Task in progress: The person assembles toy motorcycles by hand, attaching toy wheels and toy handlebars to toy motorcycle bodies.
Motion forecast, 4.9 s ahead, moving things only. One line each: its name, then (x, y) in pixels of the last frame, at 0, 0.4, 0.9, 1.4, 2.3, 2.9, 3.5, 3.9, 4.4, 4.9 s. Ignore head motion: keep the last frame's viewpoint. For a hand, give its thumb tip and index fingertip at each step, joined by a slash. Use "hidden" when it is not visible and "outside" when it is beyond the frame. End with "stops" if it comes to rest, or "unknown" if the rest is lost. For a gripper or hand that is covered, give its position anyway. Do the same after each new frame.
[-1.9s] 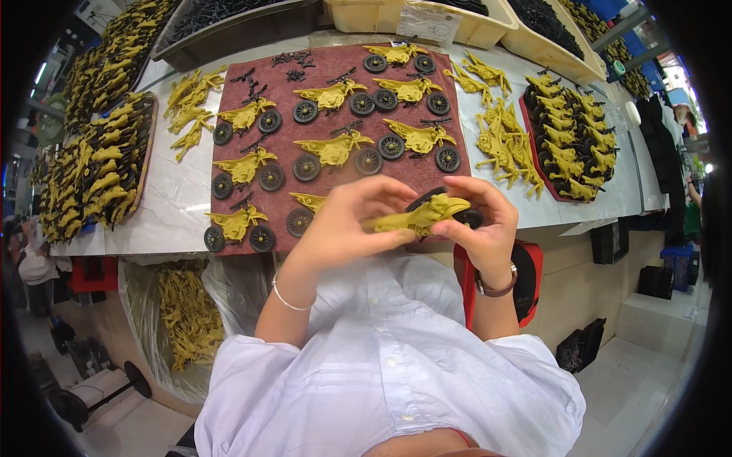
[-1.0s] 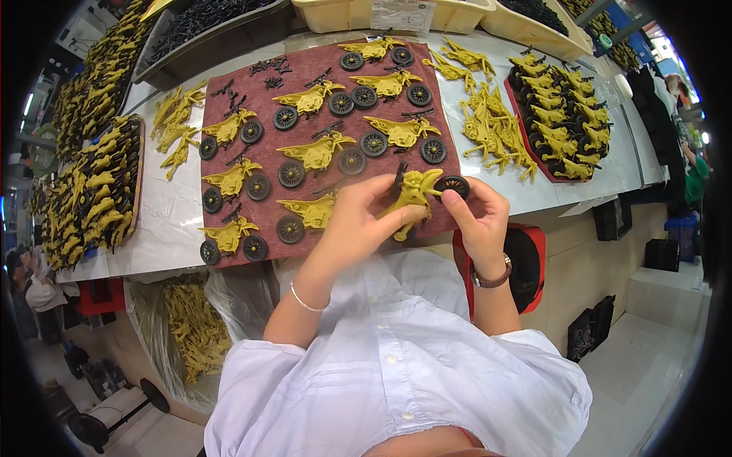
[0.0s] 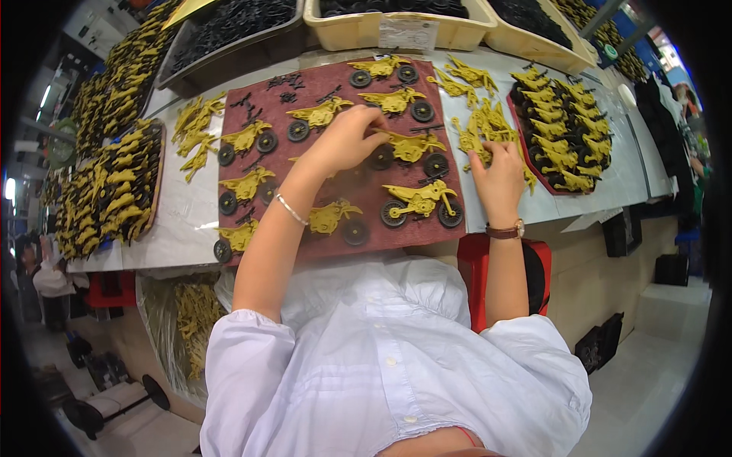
yellow toy motorcycle: (412, 149) (412, 149) (392, 124) (356, 183) (372, 208) (382, 213) (388, 190) (389, 197) (391, 199) (399, 206)
yellow motorcycle body half shell: hidden (490, 140) (490, 135) (415, 149) (382, 199) (391, 207) hidden hidden hidden hidden
left hand: (384, 138)/(382, 131) (411, 122)/(414, 121) (393, 100)/(404, 105) (341, 160)/(370, 157) (371, 202)/(377, 186) (374, 211)/(379, 185) (384, 217)/(386, 203) (379, 221)/(383, 214) (385, 227)/(387, 217) (385, 227)/(390, 224)
right hand: (473, 156)/(488, 146) (488, 152)/(499, 139) (491, 152)/(502, 142) (440, 165)/(443, 143) (413, 208)/(407, 189) (412, 227)/(409, 195) (414, 206)/(418, 180) (411, 218)/(418, 191) (409, 224)/(421, 199) (402, 226)/(402, 210)

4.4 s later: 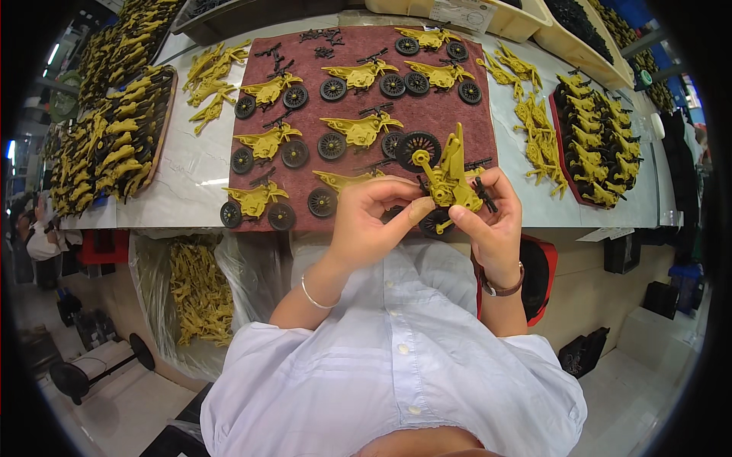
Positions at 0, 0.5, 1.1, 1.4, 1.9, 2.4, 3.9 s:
yellow toy motorcycle: (448, 181) (454, 189) (451, 188) (445, 195) (424, 209) (432, 205) (456, 190)
left hand: (427, 208)/(429, 198) (426, 209)/(429, 205) (413, 208)/(422, 204) (423, 205)/(423, 174) (420, 215)/(423, 174) (401, 207)/(399, 169) (456, 199)/(463, 167)
right hand: (453, 209)/(469, 184) (444, 210)/(445, 193) (438, 209)/(442, 189) (431, 218)/(435, 190) (420, 229)/(425, 205) (442, 218)/(451, 184) (516, 203)/(536, 153)

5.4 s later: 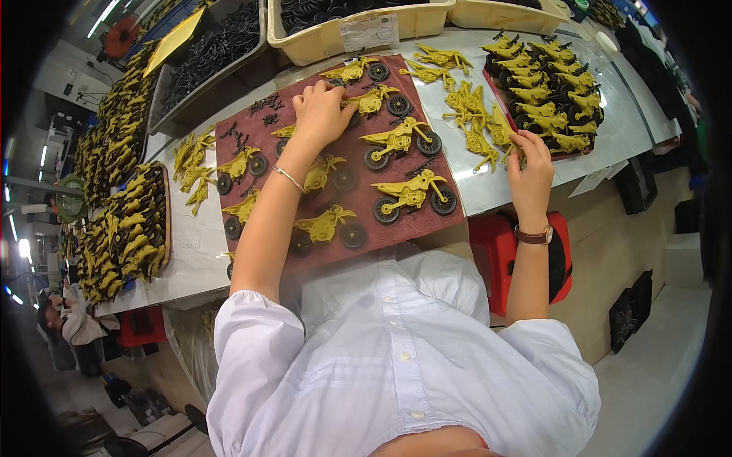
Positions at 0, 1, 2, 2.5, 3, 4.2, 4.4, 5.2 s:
yellow toy motorcycle: (373, 103) (358, 125) (359, 198) (365, 203) (361, 181) (362, 200) (362, 204) (369, 228)
yellow motorcycle body half shell: (501, 131) (467, 103) (366, 189) (372, 198) hidden hidden hidden hidden
left hand: (352, 106)/(342, 96) (316, 119)/(347, 115) (349, 186)/(363, 178) (353, 203)/(363, 188) (368, 212)/(367, 194) (335, 203)/(339, 192) (335, 217)/(334, 197) (380, 253)/(374, 216)
right hand: (516, 152)/(517, 136) (496, 119)/(503, 104) (402, 187)/(390, 169) (397, 193)/(389, 181) (395, 178)/(385, 168) (395, 206)/(389, 180) (395, 211)/(390, 181) (378, 248)/(380, 198)

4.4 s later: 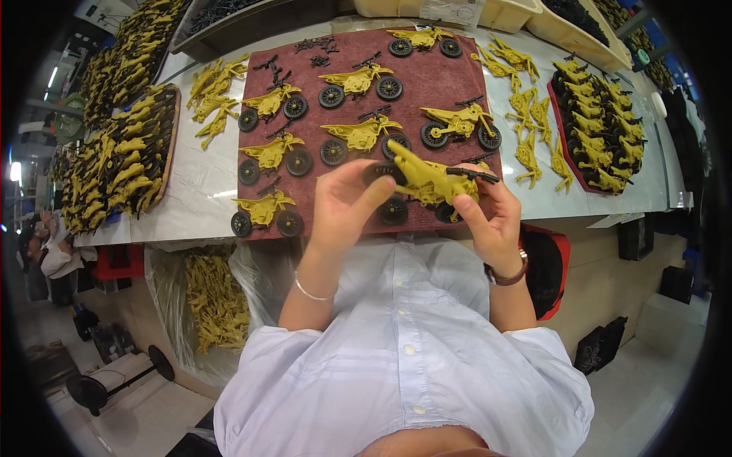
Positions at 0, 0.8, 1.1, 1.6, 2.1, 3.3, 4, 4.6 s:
yellow toy motorcycle: (430, 183) (430, 211) (429, 213) (434, 201) (422, 186) (447, 79) stops
yellow toy motorcycle: (423, 40) (423, 40) (423, 40) (423, 40) (423, 40) (434, 39) (434, 105) (427, 174)
yellow motorcycle body half shell: (526, 157) (526, 157) (526, 157) (526, 157) (526, 157) (548, 172) (541, 140) (427, 167)
left hand: (390, 188)/(393, 165) (427, 240)/(431, 198) (431, 237)/(434, 197) (433, 216)/(437, 181) (403, 169)/(430, 160) (411, 31)/(404, 29) (379, 79)/(410, 90) (360, 156)/(403, 148)
right hand: (456, 199)/(455, 166) (432, 235)/(449, 182) (433, 226)/(443, 192) (466, 206)/(464, 166) (530, 175)/(540, 164) (554, 190)/(560, 181) (541, 165)/(552, 154) (456, 178)/(461, 155)

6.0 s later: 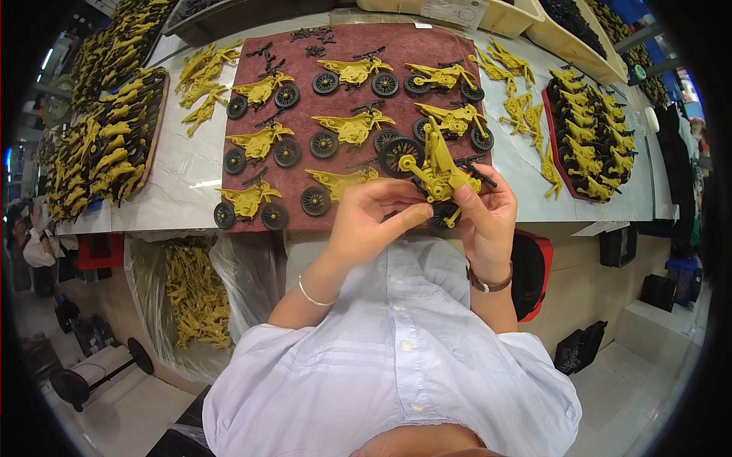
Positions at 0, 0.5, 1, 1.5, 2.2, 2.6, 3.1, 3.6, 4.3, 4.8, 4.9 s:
yellow toy motorcycle: (439, 171) (437, 180) (432, 182) (437, 178) (436, 180) (432, 179) (423, 197) (422, 204) (424, 209) (422, 216) (422, 225)
left hand: (422, 214)/(421, 193) (411, 205)/(414, 201) (409, 199)/(409, 203) (409, 200)/(407, 177) (411, 207)/(402, 174) (401, 193)/(393, 151) (401, 185)/(397, 159) (395, 200)/(390, 166) (413, 235)/(417, 192) (414, 233)/(422, 201) (413, 239)/(422, 207)
right hand: (456, 195)/(464, 167) (437, 208)/(446, 177) (431, 207)/(444, 181) (439, 202)/(446, 178) (431, 205)/(443, 181) (430, 206)/(444, 181) (419, 218)/(430, 193) (427, 221)/(437, 191) (430, 226)/(436, 195) (431, 229)/(440, 196) (431, 234)/(441, 203)

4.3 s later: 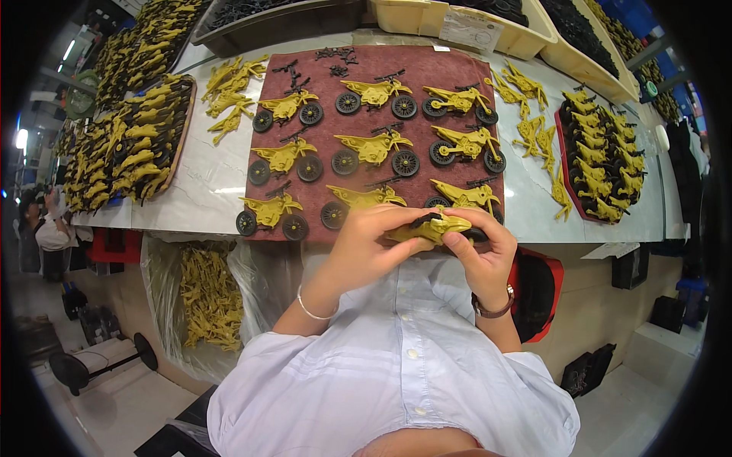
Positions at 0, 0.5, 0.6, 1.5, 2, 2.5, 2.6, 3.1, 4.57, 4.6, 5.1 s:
yellow toy motorcycle: (435, 227) (432, 232) (431, 239) (438, 73) (447, 63) stops
yellow toy motorcycle: (375, 94) (375, 94) (375, 94) (375, 94) (375, 94) (375, 94) (375, 94) (387, 85) (410, 191) (409, 191) (417, 210)
yellow motorcycle body half shell: (560, 194) (560, 194) (560, 194) (560, 194) (549, 192) (559, 194) (557, 193) (544, 193) (405, 186) (404, 186) (414, 204)
left hand: (424, 251)/(429, 211) (425, 250)/(433, 220) (424, 255)/(433, 225) (420, 88)/(415, 67) (416, 56)/(411, 42) (345, 93)/(342, 88) (348, 88)/(344, 84) (363, 60)/(375, 69) (389, 182)/(397, 167) (392, 186)/(397, 168) (399, 213)/(407, 189)
right hand: (440, 243)/(447, 214) (441, 246)/(451, 216) (441, 251)/(451, 222) (542, 198)/(565, 188) (553, 209)/(561, 202) (566, 210)/(572, 207) (565, 209)/(570, 207) (552, 211)/(559, 207) (433, 195)/(434, 174) (432, 197)/(434, 176) (435, 212)/(432, 182)

